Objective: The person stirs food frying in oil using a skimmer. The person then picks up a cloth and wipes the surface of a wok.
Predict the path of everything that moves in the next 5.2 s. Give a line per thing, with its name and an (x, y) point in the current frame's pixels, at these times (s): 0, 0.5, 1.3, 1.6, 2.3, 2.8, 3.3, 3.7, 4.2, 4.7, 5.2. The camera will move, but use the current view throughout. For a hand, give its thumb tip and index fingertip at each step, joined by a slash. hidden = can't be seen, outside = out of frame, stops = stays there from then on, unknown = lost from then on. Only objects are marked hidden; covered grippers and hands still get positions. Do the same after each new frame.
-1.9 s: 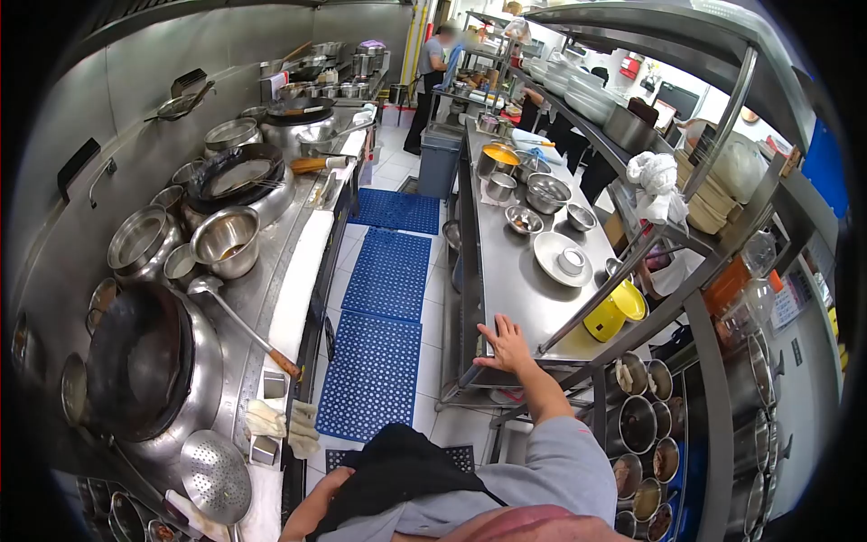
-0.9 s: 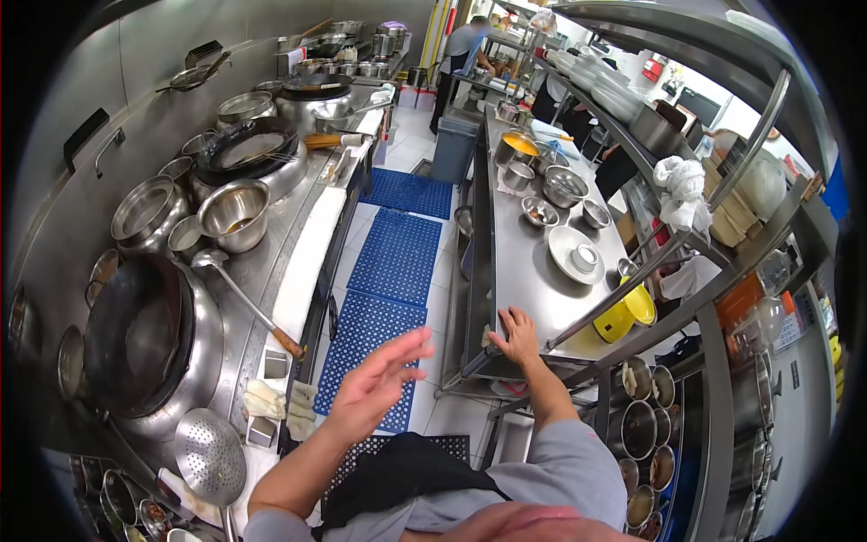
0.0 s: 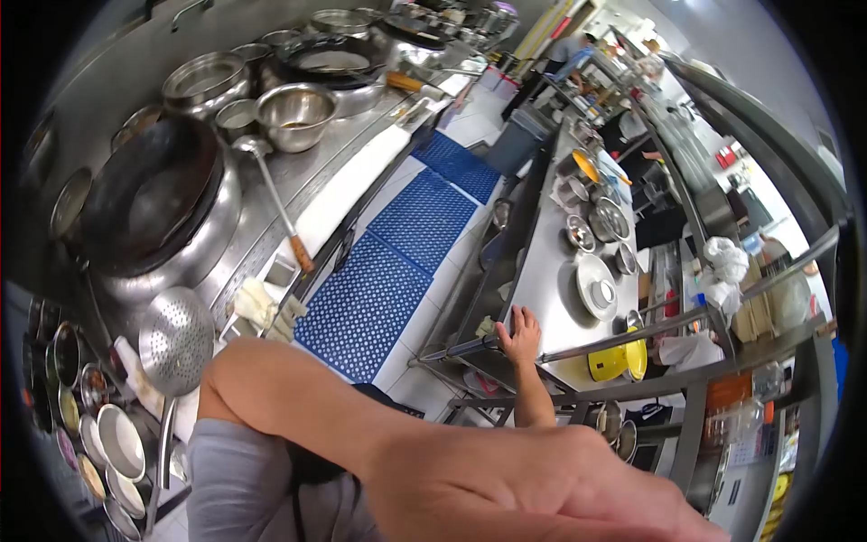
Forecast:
left hand: outside/(703, 521) (446, 503)/outside outside outside outside outside outside outside outside outside/(583, 527) outside/(541, 516)

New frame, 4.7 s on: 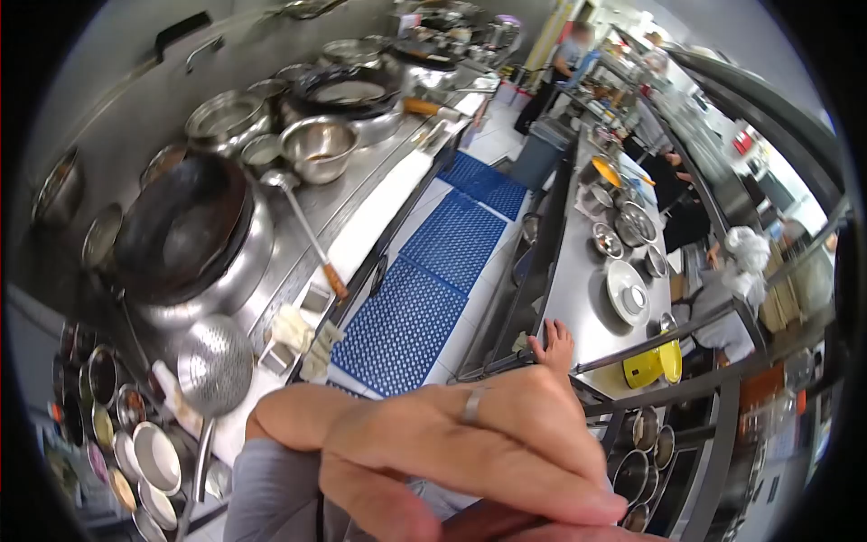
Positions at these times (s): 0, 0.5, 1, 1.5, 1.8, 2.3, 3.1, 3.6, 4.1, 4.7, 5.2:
left hand: outside/(576, 517) (439, 533)/(541, 507) (461, 513)/(542, 491) (423, 466)/(514, 477) (401, 479)/(593, 491) (334, 452)/(446, 511) (350, 530)/outside outside (390, 523)/(531, 524) outside/(567, 524) (442, 509)/(580, 504)

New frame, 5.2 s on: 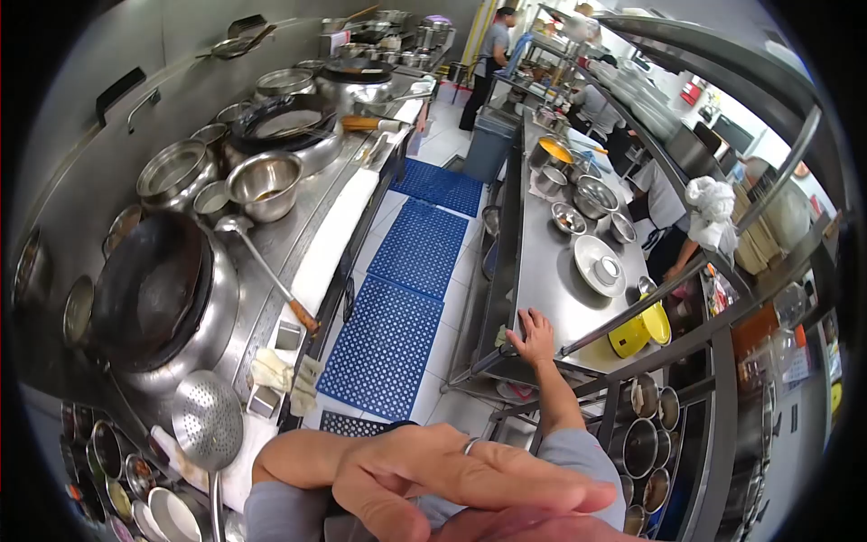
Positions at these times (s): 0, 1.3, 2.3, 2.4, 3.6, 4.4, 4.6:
left hand: (392, 537)/(544, 516) (415, 415)/(427, 392) (480, 298)/(490, 301) (486, 297)/(493, 301) (400, 306)/(398, 310) (404, 315)/(405, 318) (402, 314)/(405, 317)

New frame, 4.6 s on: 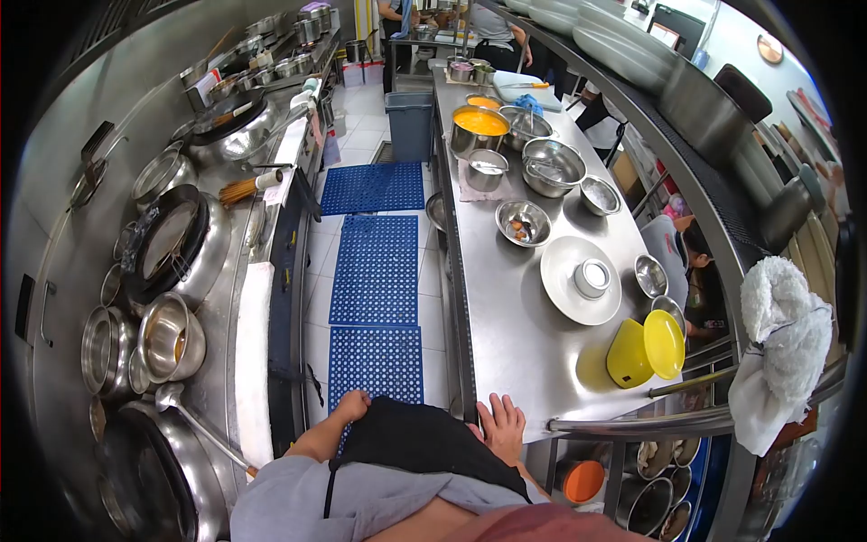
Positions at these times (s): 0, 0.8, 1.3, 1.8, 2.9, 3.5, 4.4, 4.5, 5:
left hand: (364, 405)/(368, 405) (375, 402)/(365, 406) (366, 401)/(366, 401) (367, 404)/(369, 406) (371, 397)/(361, 405) (369, 403)/(361, 404) (384, 408)/(381, 404) (376, 407)/(374, 403) (339, 412)/(345, 407)

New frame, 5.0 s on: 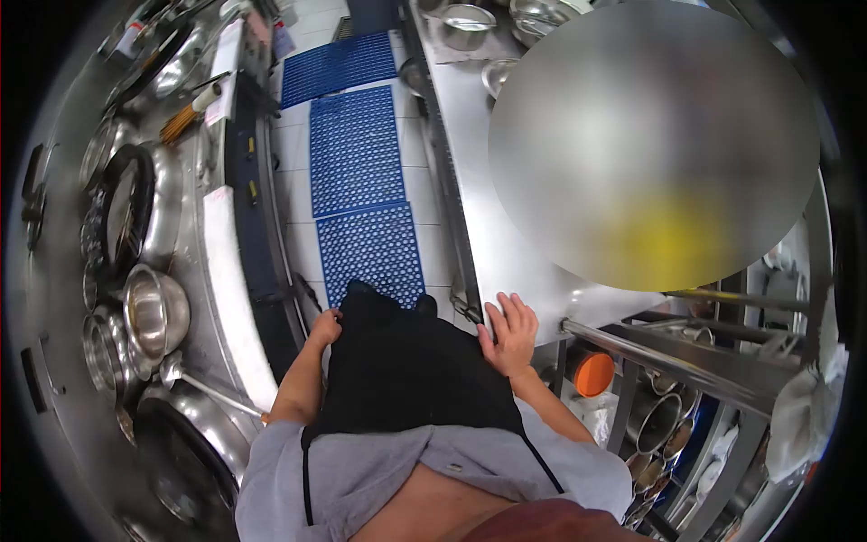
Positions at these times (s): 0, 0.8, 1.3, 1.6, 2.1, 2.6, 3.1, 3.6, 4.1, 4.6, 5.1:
wire mesh skimmer: (122, 213) (122, 213) (122, 213) (117, 214) (112, 174) (103, 211) (91, 244) (86, 246) (85, 228) (78, 241) (88, 244)
golden fried food pieces: hidden hidden hidden (109, 242) (98, 243) (92, 272) (91, 276) (92, 282) (90, 274) (93, 267) (92, 276)
left hand: (337, 325)/(341, 316) (308, 269)/(317, 262) (237, 278)/(240, 273) (220, 289)/(216, 281) (233, 290)/(227, 279) (216, 310)/(213, 295) (217, 313)/(215, 296) (209, 316)/(207, 298) (209, 312)/(210, 295) (211, 324)/(208, 310) (210, 312)/(210, 297)
right hand: (483, 326)/(490, 305) (315, 226)/(307, 209) (128, 256)/(129, 236) (130, 225)/(131, 215) (131, 210)/(133, 213) (133, 212)/(137, 215) (120, 224)/(122, 223) (115, 230)/(118, 230) (123, 212)/(120, 213) (110, 236)/(114, 240) (126, 213)/(127, 216)

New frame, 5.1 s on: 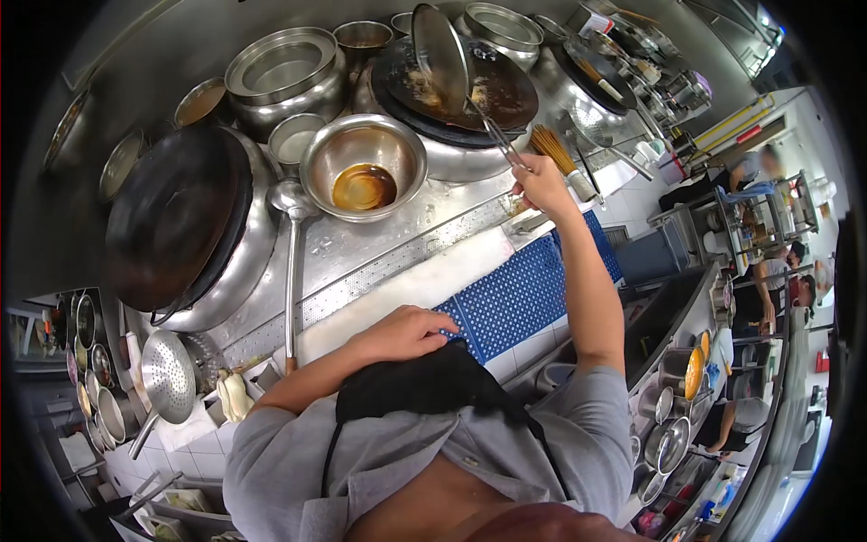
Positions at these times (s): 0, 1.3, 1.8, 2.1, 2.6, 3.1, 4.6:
wire mesh skimmer: (442, 60) (457, 94) stops
left hand: (443, 341)/(454, 330) (459, 360)/(470, 354) (493, 358)/(501, 352) (508, 380)/(505, 376) (508, 461)/(504, 458) (421, 514)/(427, 513) (253, 399)/(229, 363)
right hand: (516, 170)/(506, 162) (547, 315)/(560, 302) (533, 458)/(540, 454) (531, 457)/(542, 449) (536, 457)/(543, 450) (535, 458)/(535, 456) (331, 336)/(324, 341)

